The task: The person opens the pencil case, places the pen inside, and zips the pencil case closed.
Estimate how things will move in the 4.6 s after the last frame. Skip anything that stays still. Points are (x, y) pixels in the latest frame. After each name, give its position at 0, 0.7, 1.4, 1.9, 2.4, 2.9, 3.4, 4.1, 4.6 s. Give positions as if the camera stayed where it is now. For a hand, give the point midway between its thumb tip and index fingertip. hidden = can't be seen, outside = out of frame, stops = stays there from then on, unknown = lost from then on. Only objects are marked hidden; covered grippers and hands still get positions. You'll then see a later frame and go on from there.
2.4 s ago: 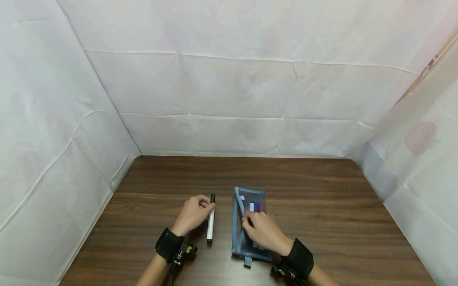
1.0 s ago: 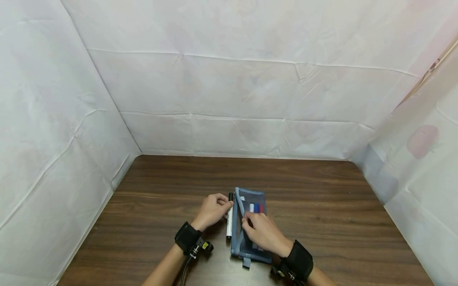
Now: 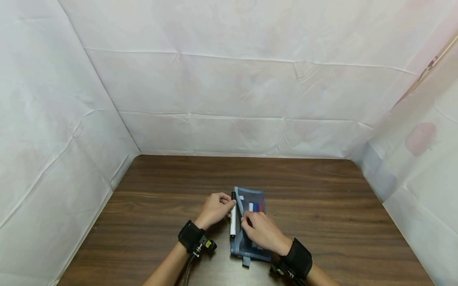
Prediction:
white marker with black cap: (233, 216) (236, 216) (237, 219) (238, 220) (239, 221) (241, 223) hidden hidden hidden
left hand: (233, 203) (234, 205) (236, 211) (237, 211) (238, 211) (241, 212) (239, 215) stops

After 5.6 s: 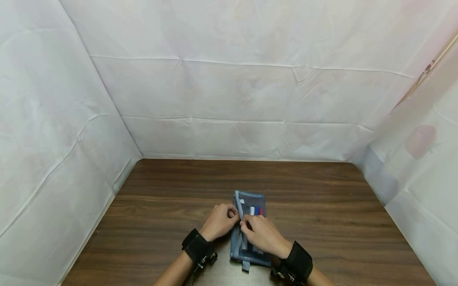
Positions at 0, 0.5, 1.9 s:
left hand: (239, 218) (233, 215) (229, 192)
right hand: (241, 230) (238, 231) (240, 195)

